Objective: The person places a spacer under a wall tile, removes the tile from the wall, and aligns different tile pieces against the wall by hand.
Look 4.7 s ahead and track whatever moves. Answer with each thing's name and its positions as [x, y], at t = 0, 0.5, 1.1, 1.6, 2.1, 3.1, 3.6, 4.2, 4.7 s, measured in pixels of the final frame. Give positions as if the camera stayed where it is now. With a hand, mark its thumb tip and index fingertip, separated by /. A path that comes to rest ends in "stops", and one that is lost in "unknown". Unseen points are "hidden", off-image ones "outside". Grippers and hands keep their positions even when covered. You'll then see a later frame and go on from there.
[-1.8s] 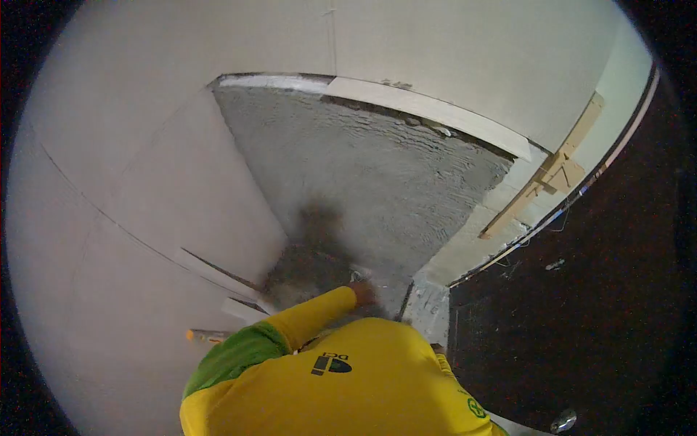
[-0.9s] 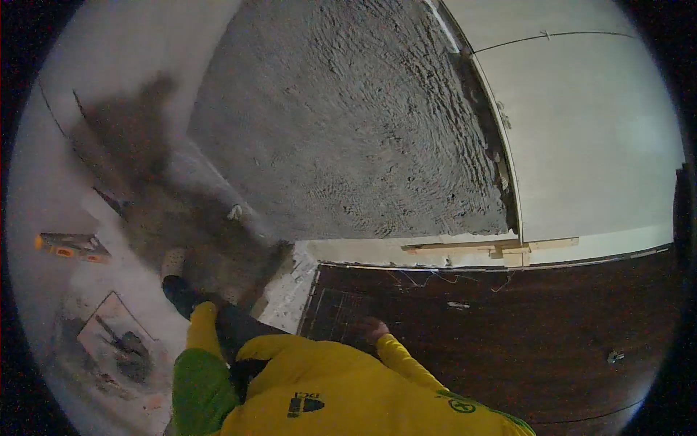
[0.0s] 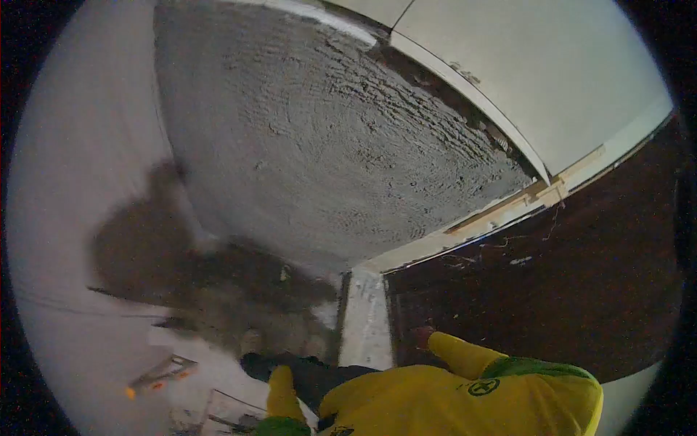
left hand: [276, 359]/[274, 360] [254, 355]/[252, 356] [238, 351]/[237, 351] [222, 363]/[221, 362] [224, 344]/[223, 342] [208, 345]/[208, 341] [202, 241]/[204, 230] [323, 71]/[316, 36] [355, 52]/[323, 28]
right hand: [413, 350]/[409, 343] [343, 366]/[351, 364] [299, 380]/[305, 378] [312, 386]/[316, 383] [335, 375]/[338, 375] [338, 365]/[341, 364] [332, 367]/[336, 368] [447, 271]/[440, 273] [541, 203]/[536, 199]

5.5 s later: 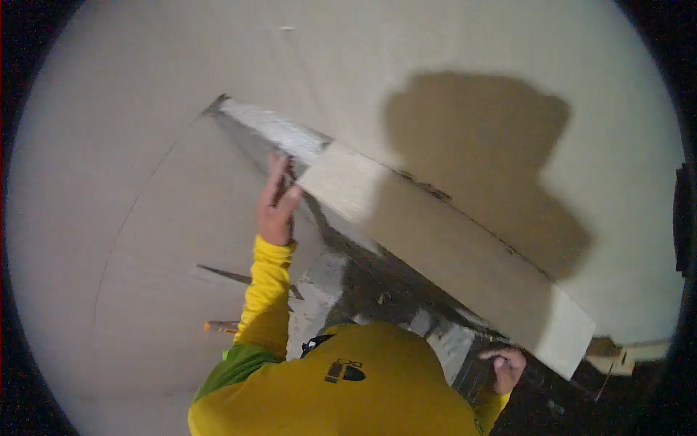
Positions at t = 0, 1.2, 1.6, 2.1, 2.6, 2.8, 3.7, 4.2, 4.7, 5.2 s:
long narrow cream tile strip: [263, 306] [263, 306] [263, 306] [258, 307] [255, 304] [252, 304] [296, 345] [348, 359] [324, 328] [238, 182]
left hand: [295, 192]/[285, 159] [265, 208]/[261, 192] [264, 296]/[265, 297] [252, 313]/[248, 310] [258, 305]/[252, 295] [257, 308]/[254, 302] [270, 338]/[279, 337] [250, 313]/[261, 301] [254, 337]/[274, 326] [172, 155]/[191, 151]
right hand: [497, 361]/[491, 354] [506, 340]/[506, 329] [445, 343]/[454, 337] [377, 372]/[383, 366] [386, 400]/[387, 401] [382, 405]/[383, 407] [291, 360]/[301, 340] [316, 388]/[332, 375] [308, 397]/[316, 378] [177, 285]/[203, 256]

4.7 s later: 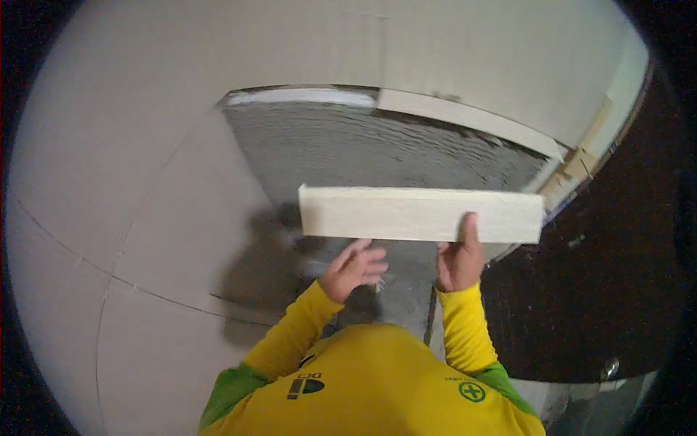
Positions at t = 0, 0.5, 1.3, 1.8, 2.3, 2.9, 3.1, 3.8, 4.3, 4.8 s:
long narrow cream tile strip: [420, 215] [353, 112] [325, 82] [317, 90] [316, 96] [309, 101] [314, 103] [308, 104] stops
left hand: [366, 260]/[374, 248] [245, 97]/[264, 96] [250, 103]/[256, 94] [245, 103]/[247, 93] [247, 105]/[250, 100] stops
right hand: [474, 215]/[463, 209] [376, 121]/[367, 120] [320, 64]/[319, 71] [321, 68]/[319, 76] [324, 75]/[322, 80] [324, 77]/[314, 88] [320, 87]/[313, 99] [347, 97]/[344, 103] stops

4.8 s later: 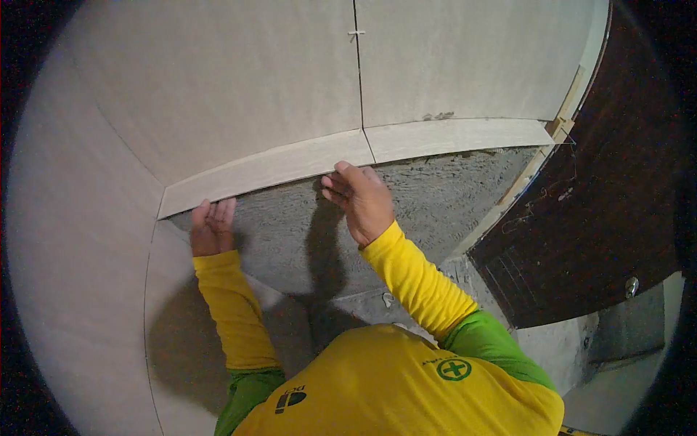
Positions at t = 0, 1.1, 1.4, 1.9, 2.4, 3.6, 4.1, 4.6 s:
long narrow cream tile strip: [264, 168] [266, 167] [260, 169] [261, 169] [262, 168] [250, 171] stops

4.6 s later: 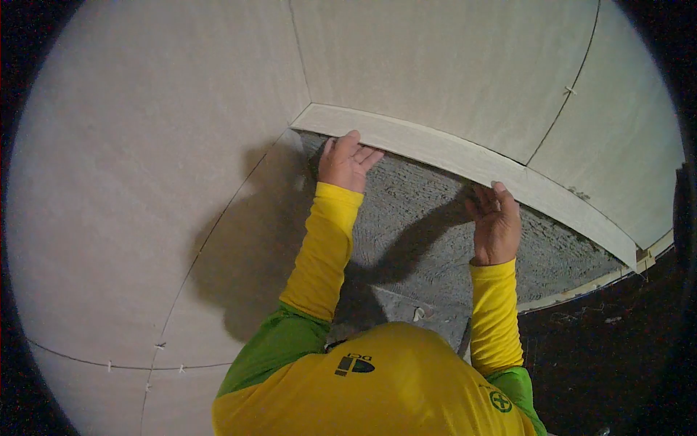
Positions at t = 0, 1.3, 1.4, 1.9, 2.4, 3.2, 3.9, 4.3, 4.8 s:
long narrow cream tile strip: [414, 141] [431, 144] [431, 143] [437, 145] [441, 147] [422, 142] [415, 138] [415, 139] [423, 142]
left hand: [353, 134]/[352, 131] [358, 148]/[353, 139] [357, 149]/[350, 133] [353, 130]/[356, 129] [356, 131]/[360, 128] [366, 148]/[360, 130] [355, 133]/[353, 130] [355, 134]/[352, 131] [364, 149]/[363, 136]

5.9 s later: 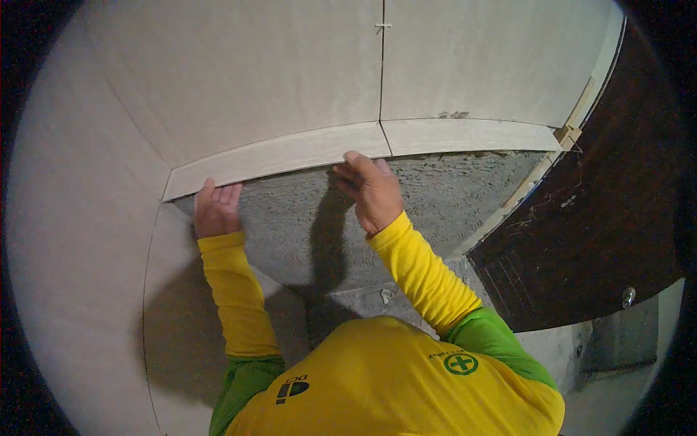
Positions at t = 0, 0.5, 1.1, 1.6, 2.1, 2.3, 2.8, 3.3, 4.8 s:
right hand: [354, 155]/[352, 156] [356, 153]/[353, 156] [357, 156]/[356, 158] [357, 155]/[354, 157] [365, 170]/[364, 170] [379, 174]/[369, 171] [355, 159]/[358, 161] [354, 154]/[353, 156] [359, 155]/[356, 155]

